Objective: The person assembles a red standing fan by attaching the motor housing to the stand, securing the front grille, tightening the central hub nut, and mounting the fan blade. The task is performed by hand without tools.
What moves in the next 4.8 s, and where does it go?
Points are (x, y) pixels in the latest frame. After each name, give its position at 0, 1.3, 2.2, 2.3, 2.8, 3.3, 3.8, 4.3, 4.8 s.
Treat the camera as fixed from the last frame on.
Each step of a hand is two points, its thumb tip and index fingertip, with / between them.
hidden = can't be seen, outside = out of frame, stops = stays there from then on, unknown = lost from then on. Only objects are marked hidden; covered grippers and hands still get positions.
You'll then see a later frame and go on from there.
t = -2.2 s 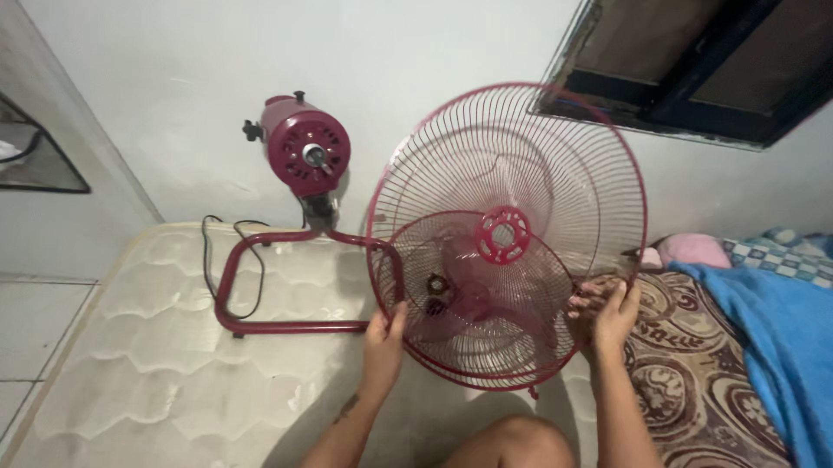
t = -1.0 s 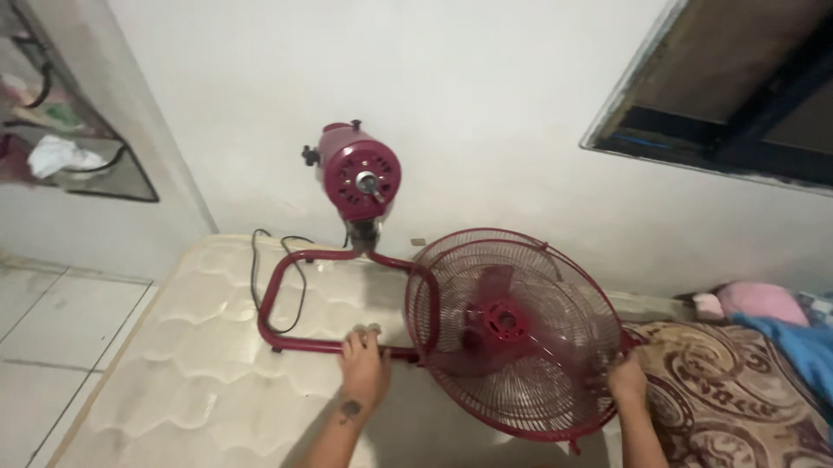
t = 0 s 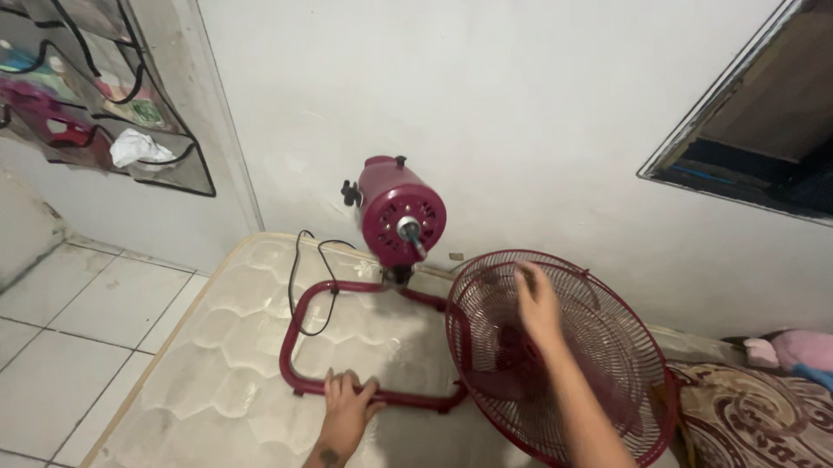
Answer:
red fan motor on tubular stand: (397, 263) (398, 288) (400, 288) (401, 291) stops
small maroon wired switch box: (379, 162) (379, 162) (374, 170) (369, 162) (317, 163) (280, 278) (295, 359) (310, 363) (310, 363)
left hand: (384, 404)/(376, 380) (363, 357)/(347, 343) (384, 170)/(381, 166) (381, 159)/(378, 154) (314, 146)/(305, 146) (268, 267)/(271, 264) (302, 363)/(288, 357) (293, 335)/(279, 334) (266, 320)/(261, 315)
right hand: (518, 276)/(518, 264) (392, 173)/(386, 180) (394, 178)/(387, 191) (392, 181)/(395, 191) (396, 187)/(390, 180) (428, 192)/(401, 208) (442, 262)/(431, 262) (369, 422)/(374, 389) (358, 438)/(366, 418)

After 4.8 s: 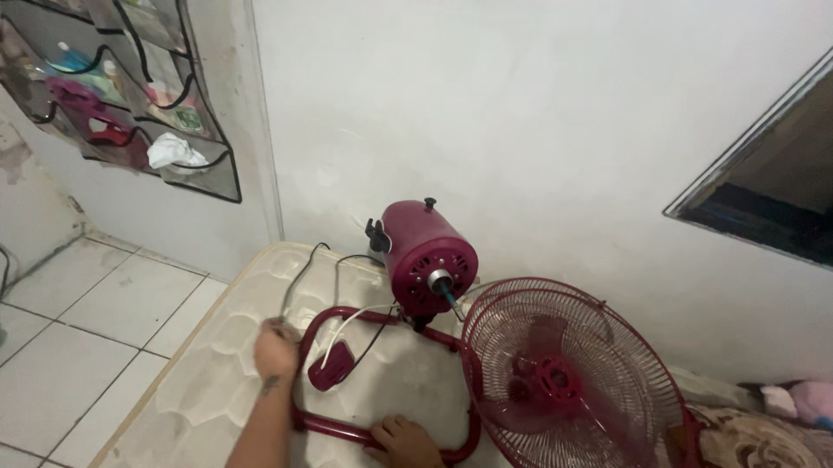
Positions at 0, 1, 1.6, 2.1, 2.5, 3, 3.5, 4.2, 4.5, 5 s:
red fan motor on tubular stand: (422, 312) (425, 303) (413, 318) (407, 321) (414, 318) (460, 336) (475, 330) (422, 340) (430, 339) (456, 347)
small maroon wired switch box: (331, 367) (331, 367) (331, 367) (331, 367) (331, 367) (331, 367) (331, 367) (331, 367) (365, 445) (368, 441)
left hand: (284, 327)/(279, 321) (325, 386)/(309, 379) (343, 434)/(313, 435) (341, 351)/(324, 365) (376, 279)/(376, 251) (440, 314)/(409, 272) (458, 300)/(432, 256) (349, 336)/(349, 314) (381, 452)/(367, 389) outside/(366, 402)
right hand: (365, 454)/(374, 434) (423, 455)/(420, 432) (387, 408)/(376, 388) (414, 310)/(427, 229) (428, 304)/(434, 230) (499, 321)/(486, 243) (521, 318)/(513, 241) (455, 324)/(453, 247) (466, 328)/(462, 249) (497, 345)/(494, 259)

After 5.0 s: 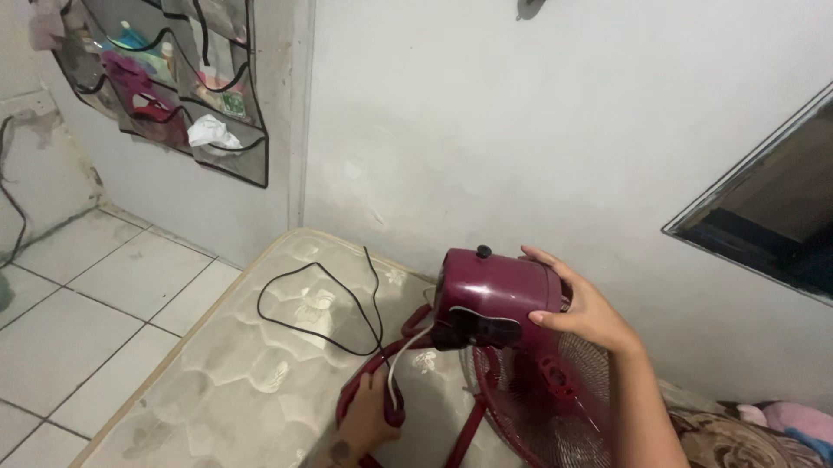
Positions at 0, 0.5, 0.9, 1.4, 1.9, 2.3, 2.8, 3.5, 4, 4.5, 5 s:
red fan motor on tubular stand: (479, 328) (502, 334) (517, 344) (523, 345) (513, 342) (507, 337) (505, 339) (502, 338) (502, 334) (474, 323) (444, 311)
small maroon wired switch box: (392, 406) (366, 305) (365, 269) (408, 266) (440, 257) (460, 258) (460, 266) (457, 270) (454, 280) (440, 178) (440, 178)
left hand: (398, 435)/(385, 375) (370, 323)/(365, 278) (359, 242)/(381, 257) (383, 240)/(417, 255) (446, 242)/(439, 237) (470, 252)/(456, 244) (469, 265)/(451, 247) (469, 275)/(455, 250) (467, 285)/(458, 250) (414, 327)/(379, 301) (448, 451)/(444, 434)
right hand: (529, 319)/(526, 249) (560, 330)/(553, 257) (575, 345)/(566, 269) (584, 345)/(573, 272) (575, 341)/(560, 273) (563, 335)/(550, 270) (561, 337)/(550, 270) (559, 333)/(548, 269) (561, 331)/(551, 269) (523, 314)/(528, 253) (494, 294)/(504, 241)

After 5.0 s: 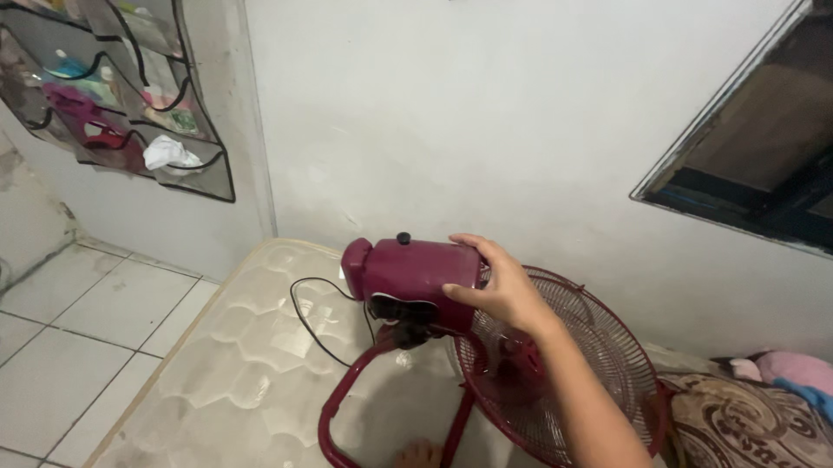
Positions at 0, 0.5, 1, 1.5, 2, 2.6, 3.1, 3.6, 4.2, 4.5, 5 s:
red wire rear fan grille: (536, 361) (536, 361) (536, 361) (536, 361) (536, 361) (536, 361) (553, 361) (571, 340) (580, 302) (524, 284) (496, 279)
red fan motor on tubular stand: (411, 316) (423, 276) (410, 268) (403, 271) (404, 273) (412, 270) stops
left hand: (443, 455)/(438, 438) (360, 445)/(379, 416) (344, 401)/(356, 378) (384, 406)/(389, 390) (387, 403)/(392, 387) (469, 356)/(442, 344) (468, 369)/(456, 335) (480, 360)/(469, 323) (425, 368)/(412, 332) (369, 376)/(341, 342) (328, 369)/(278, 338)
right hand: (444, 294)/(453, 237) (416, 233)/(460, 209) (392, 208)/(440, 193) (464, 248)/(463, 242) (416, 397)/(415, 395) (585, 349)/(582, 336) (655, 402)/(663, 373) (655, 384)/(668, 383) (707, 336)/(697, 316) (674, 288)/(662, 269) (647, 262)/(630, 247)

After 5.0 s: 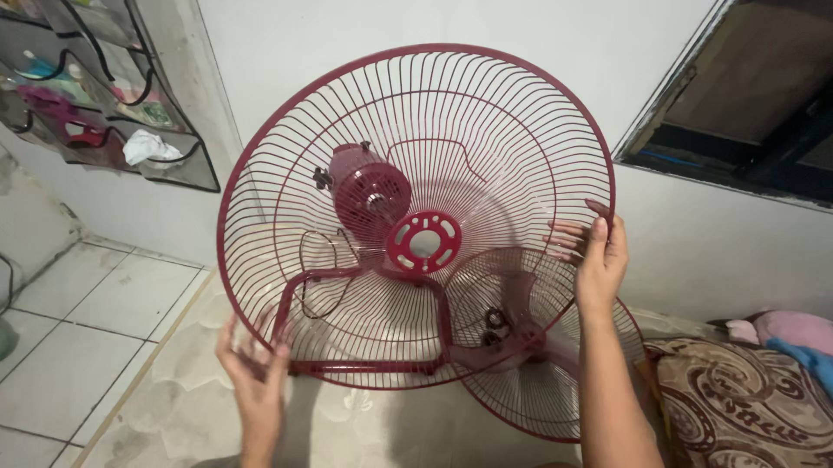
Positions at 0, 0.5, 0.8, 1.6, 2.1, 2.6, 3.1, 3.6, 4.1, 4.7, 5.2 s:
red wire rear fan grille: (424, 242) (409, 248) (395, 224) (391, 223) (381, 210) (380, 203) (383, 203) stops
left hand: (281, 344)/(230, 316) (222, 251)/(229, 223) (183, 241)/(190, 211) (202, 237)/(210, 216) (208, 211)/(212, 196) (215, 191)/(220, 177) (223, 185)/(226, 166) (222, 178)/(227, 160) (223, 168)/(229, 151) (226, 161)/(233, 144) (227, 156)/(232, 143)
right hand: (603, 218)/(588, 204) (588, 194)/(580, 178) (575, 183)/(575, 158) (524, 245)/(522, 228) (505, 233)/(504, 218) (500, 234)/(499, 219) (497, 234)/(496, 220) (494, 238)/(493, 224) stops

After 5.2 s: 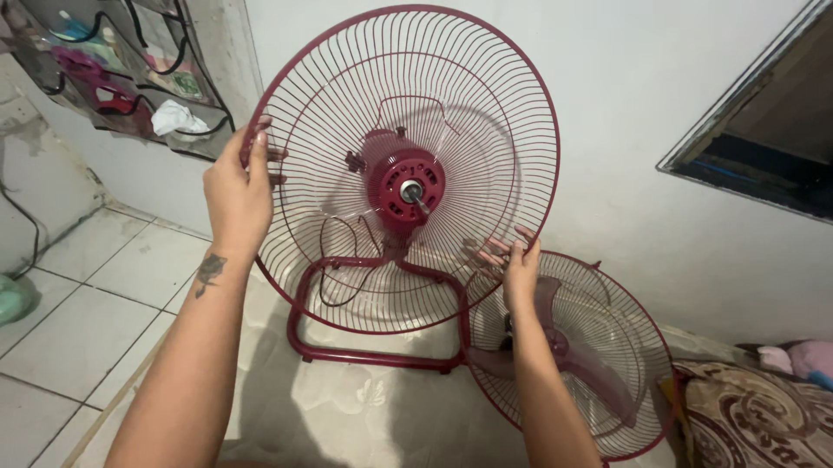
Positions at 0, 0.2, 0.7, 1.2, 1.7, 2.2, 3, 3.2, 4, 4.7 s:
red wire rear fan grille: (410, 189) (410, 193) (410, 190) (410, 194) (408, 178) (409, 178) (408, 188) (410, 192) (407, 188) (393, 178)
left hand: (262, 137)/(267, 123) (259, 147)/(265, 139) (264, 127)/(270, 120) (272, 225)/(248, 202) (263, 203)/(268, 194) (269, 227)/(271, 216) (274, 243)/(247, 224) (232, 288)/(226, 267) (308, 333)/(301, 334) (314, 332)/(293, 324)
right hand: (517, 240)/(518, 228) (518, 235)/(521, 222) (511, 245)/(516, 232) (507, 250)/(512, 237) (500, 260)/(505, 249) (505, 239)/(507, 230) (512, 241)/(515, 235) (536, 268)/(521, 260) (409, 371)/(408, 353) (406, 368)/(403, 343)

